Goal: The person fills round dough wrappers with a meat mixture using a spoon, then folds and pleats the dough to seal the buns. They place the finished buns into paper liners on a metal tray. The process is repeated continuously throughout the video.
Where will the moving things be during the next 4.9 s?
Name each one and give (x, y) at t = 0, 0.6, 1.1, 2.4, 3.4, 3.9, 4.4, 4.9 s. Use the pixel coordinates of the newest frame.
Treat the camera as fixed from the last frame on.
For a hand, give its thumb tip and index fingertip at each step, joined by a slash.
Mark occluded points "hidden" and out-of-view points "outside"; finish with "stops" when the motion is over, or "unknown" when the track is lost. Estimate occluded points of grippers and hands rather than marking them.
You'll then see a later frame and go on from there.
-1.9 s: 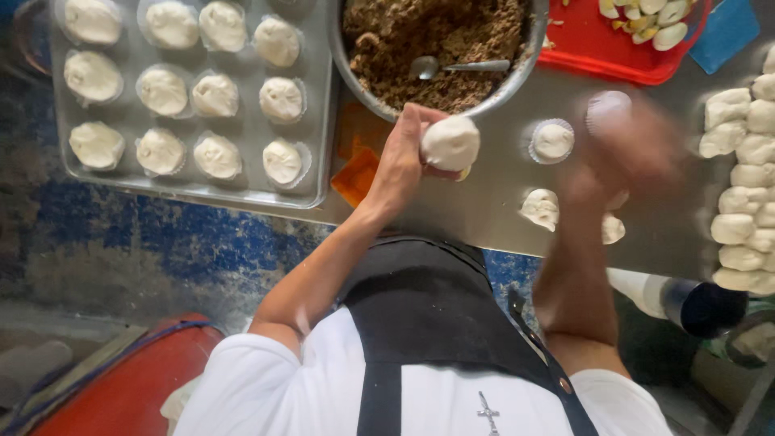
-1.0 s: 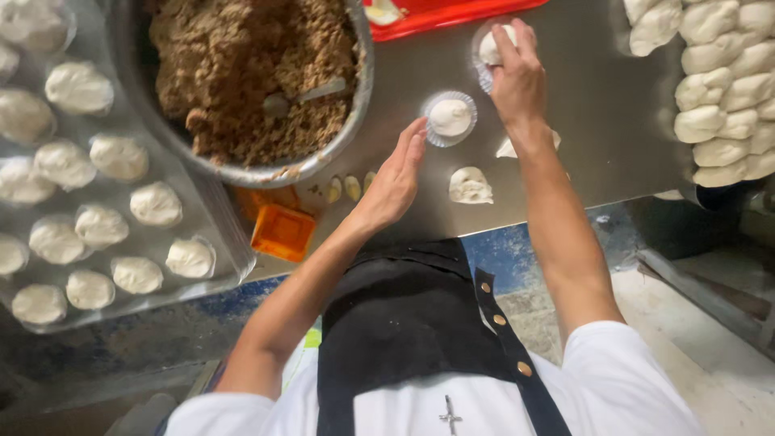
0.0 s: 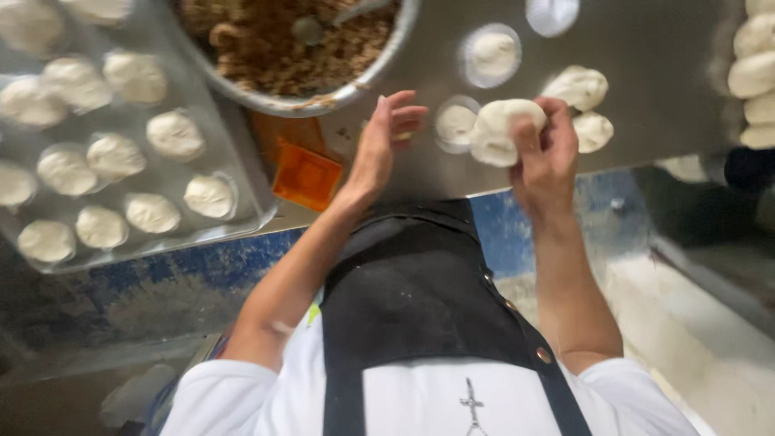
white dough bun: (506, 128) (305, 167) (311, 164) (295, 113) (280, 17) (237, 66) (281, 102) (280, 62)
metal spoon: (339, 18) (339, 18) (339, 18) (331, 43) (283, 38) (282, 29) (275, 69) (206, 98)
left hand: (381, 101)/(415, 90) (176, 132)/(260, 45) (289, 175)/(302, 156) (276, 116)/(287, 106) (229, 14)/outside (204, 61)/(213, 44) (255, 98)/(264, 81) (263, 58)/(254, 39)
right hand: (506, 129)/(511, 115) (308, 167)/(341, 66) (330, 79)/(328, 85) (356, 53)/(346, 51) (353, 72)/(319, 44) (338, 46)/(326, 34) (348, 64)/(331, 55) (331, 109)/(306, 76)

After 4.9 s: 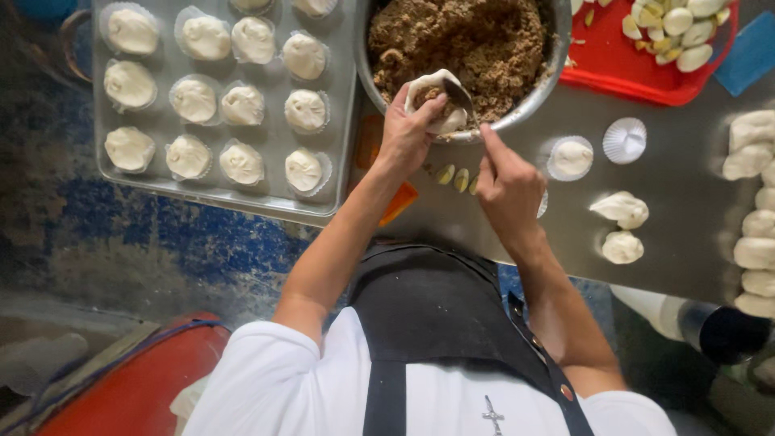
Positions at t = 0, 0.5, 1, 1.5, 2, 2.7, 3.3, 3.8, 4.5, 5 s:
white dough bun: (437, 103) (428, 120) (436, 159) (443, 145) (474, 159) (470, 175) (466, 179) (477, 153) (470, 164) (473, 179)
metal spoon: (470, 110) (499, 98) (483, 76) stops
boiled egg wedge: (475, 185) (475, 185) (493, 178) (449, 145) (484, 166) hidden hidden hidden hidden hidden
left hand: (438, 95)/(435, 80) (430, 122)/(429, 106) (427, 146)/(438, 139) (440, 145)/(447, 123) (474, 165)/(482, 133) (465, 178)/(489, 158) (464, 203)/(477, 121) (463, 159)/(472, 126) (442, 180)/(460, 139) (449, 181)/(494, 142)
right hand: (489, 153)/(487, 122) (523, 117)/(520, 113) (487, 174)/(497, 164) (466, 175)/(480, 152) (498, 176)/(508, 153) (477, 187)/(487, 166) (467, 197)/(471, 186) (470, 171)/(489, 155) (487, 176)/(498, 162) (488, 197)/(501, 172)

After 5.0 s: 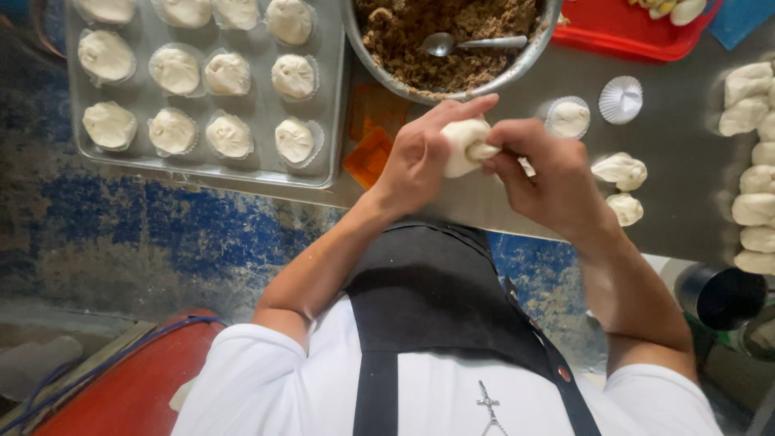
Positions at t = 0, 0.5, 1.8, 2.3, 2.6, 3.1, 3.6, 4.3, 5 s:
white dough bun: (465, 147) (476, 126) (682, 106) (625, 138) (636, 161) (596, 180) stops
white dough bun: (621, 171) (621, 171) (621, 171) (621, 171) (621, 171) (624, 186) (581, 159) (511, 121) (499, 105)
white paper liner: (620, 99) (620, 99) (620, 99) (588, 130) (604, 161) (590, 180) stops
white paper liner: hidden hidden hidden hidden (611, 110) (611, 53) stops
left hand: (439, 143)/(485, 104) (453, 126)/(482, 94) (585, 111)/(571, 93) (632, 91)/(632, 105) (600, 67)/(611, 90) (562, 72)/(549, 65) (600, 64)/(672, 71) (493, 8)/outside (481, 82)/(509, 86)
right hand: (481, 162)/(493, 132) (490, 140)/(508, 123) (654, 117)/(698, 94) (612, 148)/(637, 128) (632, 172)/(649, 151) (645, 187)/(664, 175) (660, 149)/(645, 130) (637, 116)/(645, 43) (521, 133)/(541, 92)

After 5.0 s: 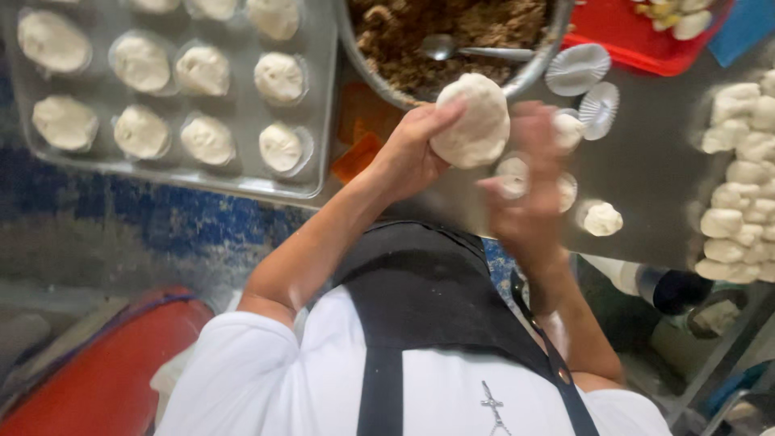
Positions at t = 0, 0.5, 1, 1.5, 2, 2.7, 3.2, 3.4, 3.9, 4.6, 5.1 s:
white dough bun: (470, 120) (427, 155) (378, 110) (386, 98) (418, 46) (390, 113) (425, 73) (424, 76) (427, 84) (407, 118) (415, 127)
metal spoon: (472, 51) (480, 42) (438, 65) (446, 83) (443, 62) (451, 83) (476, 66) (488, 72) (469, 85) (506, 81) (506, 81)
left hand: (452, 104)/(479, 107) (416, 141)/(430, 133) (384, 112)/(386, 101) (393, 97)/(396, 86) (399, 30)/(415, 23) (387, 103)/(388, 89) (427, 60)/(425, 45) (430, 67)/(424, 46) (426, 73)/(425, 53) (403, 111)/(404, 94) (406, 119)/(414, 103)
right hand: (486, 169)/(506, 130) (511, 49)/(527, 41) (450, 71)/(443, 70) (459, 85)/(449, 79) (471, 99)/(462, 77) (476, 89)/(464, 85) (488, 122)/(485, 89) (491, 119)/(491, 86) (489, 139)/(486, 102) (556, 98)/(548, 84) (454, 146)/(464, 137)

